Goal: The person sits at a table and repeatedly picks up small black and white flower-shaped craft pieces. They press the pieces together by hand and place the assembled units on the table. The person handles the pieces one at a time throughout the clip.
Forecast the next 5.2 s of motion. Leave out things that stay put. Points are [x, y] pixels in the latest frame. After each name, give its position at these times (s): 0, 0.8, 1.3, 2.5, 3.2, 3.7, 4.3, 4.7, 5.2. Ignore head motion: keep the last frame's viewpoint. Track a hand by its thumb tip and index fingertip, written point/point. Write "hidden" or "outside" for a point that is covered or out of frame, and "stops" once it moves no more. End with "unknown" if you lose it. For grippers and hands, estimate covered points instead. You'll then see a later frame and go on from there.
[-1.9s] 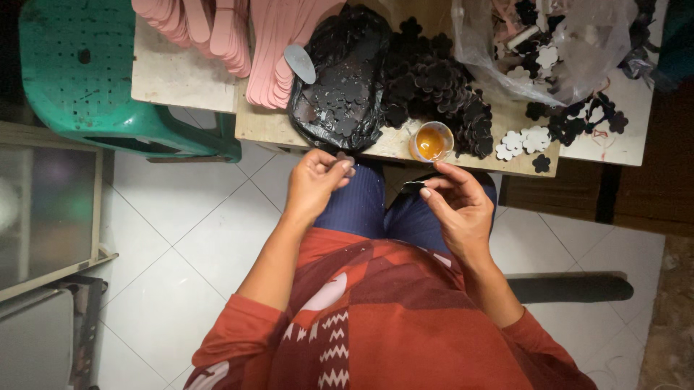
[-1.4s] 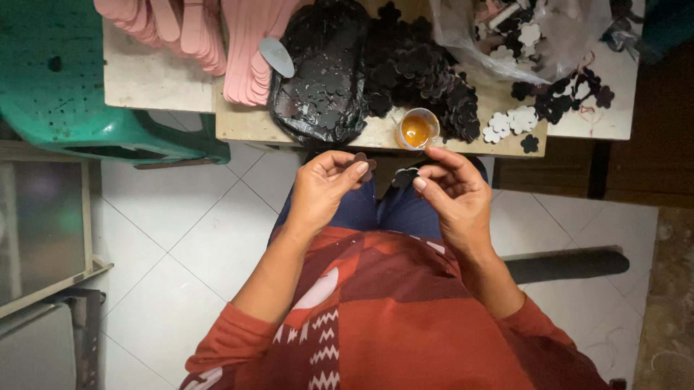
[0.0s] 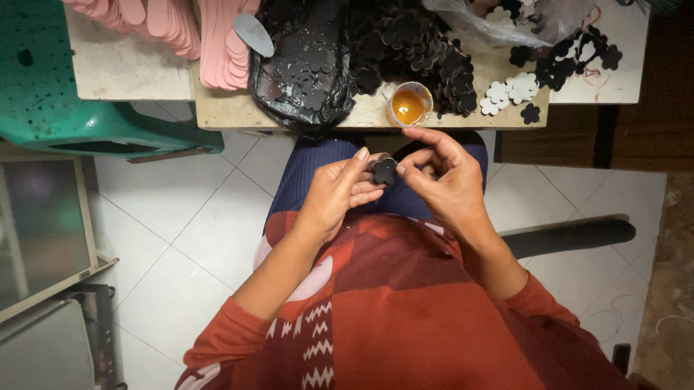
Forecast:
left hand: [361, 152]/[383, 159] [378, 168]/[387, 158] [375, 168]/[380, 154] [377, 169]/[377, 150] [379, 174]/[372, 146] [384, 178]/[380, 156] [377, 171]/[375, 150] [380, 169]/[376, 144] [389, 179]/[387, 154]

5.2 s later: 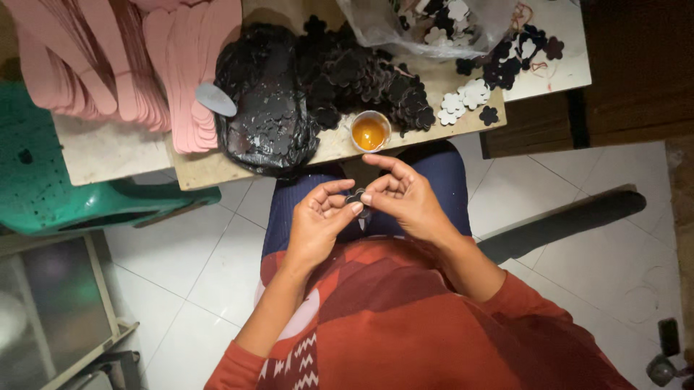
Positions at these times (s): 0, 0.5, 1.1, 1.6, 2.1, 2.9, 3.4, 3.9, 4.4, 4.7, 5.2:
black and white flower cutout: [356, 197] [367, 200] [440, 108] hidden hidden hidden hidden hidden hidden hidden hidden
black and white flower cutout: hidden hidden hidden [471, 100] [468, 103] [458, 120] [371, 192] [364, 193] [365, 197] stops
left hand: [357, 207]/[352, 183] [370, 209]/[365, 184] [357, 189]/[357, 178] [363, 188]/[363, 177] [359, 188]/[360, 177] [364, 185]/[372, 190] [361, 193]/[365, 180] [354, 195]/[357, 175] [354, 196]/[354, 172] [354, 197]/[351, 172] [350, 198]/[348, 174]
right hand: [369, 197]/[367, 161] [380, 194]/[377, 158] [446, 108]/[481, 76] [469, 102]/[506, 64] [466, 120]/[485, 75] [473, 126]/[491, 100] [390, 207]/[398, 173] [399, 194]/[381, 190] [386, 209]/[374, 198] [381, 212]/[365, 197] [391, 209]/[372, 193]

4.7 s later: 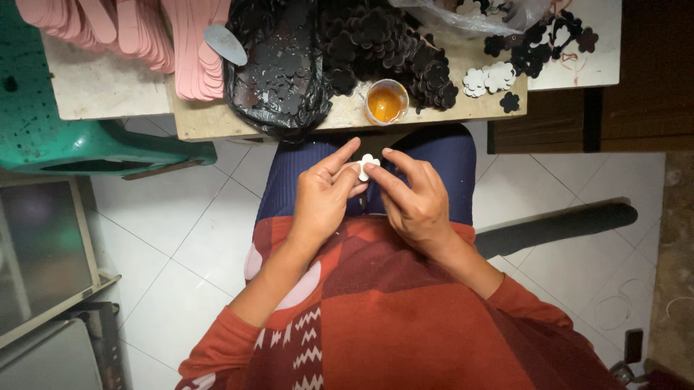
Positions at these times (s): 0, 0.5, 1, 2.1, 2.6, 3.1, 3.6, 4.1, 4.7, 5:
black and white flower cutout: [368, 167] [362, 169] [362, 169] [367, 156] [378, 156] [379, 146] [371, 141] [372, 145] [359, 151] [356, 156]
grey oval piece: [226, 44] [226, 44] [226, 44] [226, 44] [226, 44] [226, 44] [216, 29] [228, 33] [225, 42] [225, 42]
left hand: [356, 166]/[356, 140] [352, 167]/[352, 141] [348, 166]/[352, 142] [298, 59]/[272, 27] outside [286, 6]/outside [262, 46]/[263, 33] [275, 77]/[266, 53] [249, 71]/[251, 60] [248, 66]/[249, 66]
right hand: [384, 184]/[369, 165] [394, 182]/[377, 162] [392, 174]/[405, 151] [380, 164]/[380, 140] [389, 167]/[391, 140] [391, 155]/[393, 129] [383, 151]/[383, 124] [385, 155]/[386, 128] [374, 159]/[373, 131] [373, 161]/[385, 123]

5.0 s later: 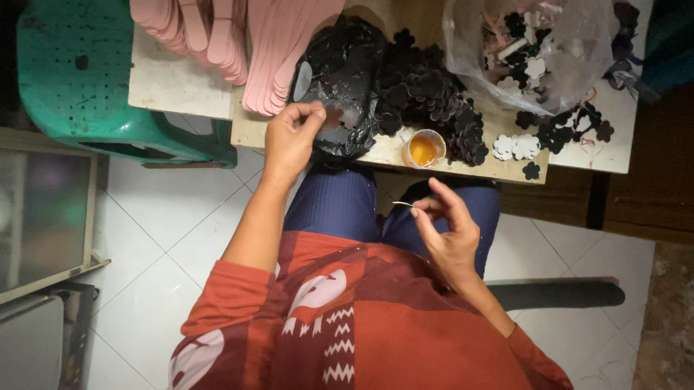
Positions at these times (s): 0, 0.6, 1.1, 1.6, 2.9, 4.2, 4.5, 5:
black and white flower cutout: [402, 204] [412, 210] [407, 217] [401, 215] [396, 210] [403, 209] stops
brown flower cutout: [331, 116] [390, 195] [398, 208] [402, 205] hidden hidden hidden hidden
left hand: [323, 110]/[322, 109] [382, 185]/[392, 177] [385, 198]/[400, 188] [387, 200]/[403, 191] [391, 207]/[395, 188] [398, 217]/[391, 185] [399, 220]/[394, 192] [398, 222]/[398, 195]
right hand: [416, 211]/[434, 181] [430, 213]/[438, 178] [426, 216]/[433, 186] [420, 213]/[428, 185] [421, 205]/[430, 178] [413, 215]/[421, 185] stops

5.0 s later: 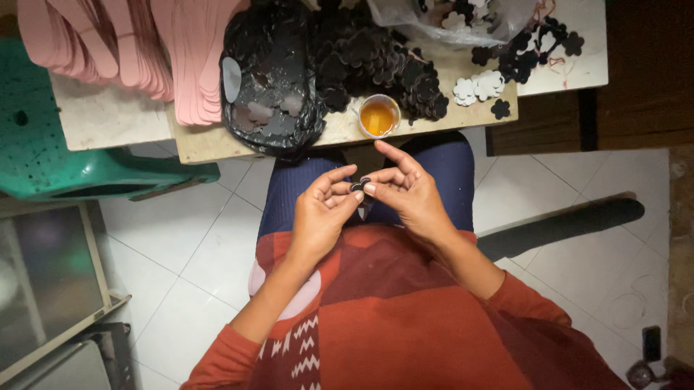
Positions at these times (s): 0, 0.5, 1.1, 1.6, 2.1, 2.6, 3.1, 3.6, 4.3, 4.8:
black and white flower cutout: [361, 186] [370, 184] [375, 190] [380, 200] [384, 202] [403, 166] hidden hidden hidden hidden
black and white flower cutout: hidden hidden hidden hidden hidden hidden [479, 88] [480, 87] [481, 92] [425, 175]
left hand: [359, 196]/[354, 168] [362, 183]/[359, 165] [368, 186]/[365, 169] [377, 205]/[367, 178] [381, 204]/[372, 179] [377, 190]/[371, 169] [363, 188]/[363, 180] [374, 189]/[376, 178] [377, 186]/[378, 176] [405, 179]/[405, 160]
right hand: [372, 187]/[379, 147] [375, 192]/[383, 150] [390, 185]/[395, 151] [392, 201]/[399, 164] [396, 203]/[402, 164] [415, 166]/[427, 134] [476, 91]/[506, 60] [468, 92]/[505, 49] [473, 97]/[533, 57] [438, 179]/[452, 171]

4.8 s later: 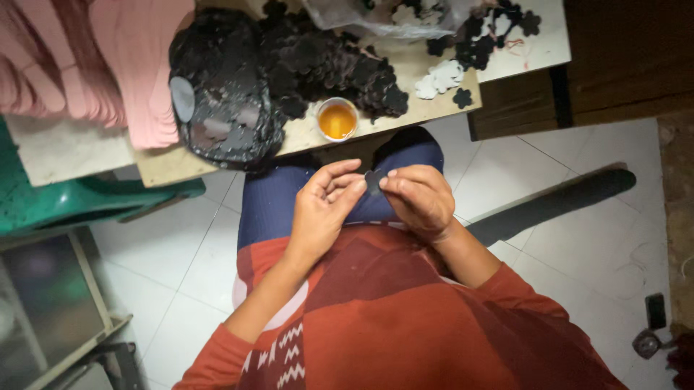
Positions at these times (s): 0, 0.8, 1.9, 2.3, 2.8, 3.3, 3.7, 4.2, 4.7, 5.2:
black and white flower cutout: [374, 181] [347, 207] [300, 202] [296, 197] [291, 186] [290, 180] [295, 184] [307, 186] [312, 195] [313, 197]
left hand: [356, 186]/[355, 166] [332, 204]/[331, 184] [290, 196]/[297, 188] [285, 194]/[295, 183] [281, 186]/[285, 172] [275, 188]/[274, 157] [283, 193]/[277, 156] [290, 200]/[278, 155] [295, 205]/[281, 160] [290, 204]/[283, 163]
right hand: [388, 183]/[391, 178] [360, 208]/[371, 154] [321, 155]/[329, 125] [310, 153]/[323, 125] [317, 160]/[333, 137] [332, 200]/[321, 194] [312, 204]/[290, 191] [324, 206]/[297, 196] [333, 203]/[305, 195] [333, 205]/[320, 196]

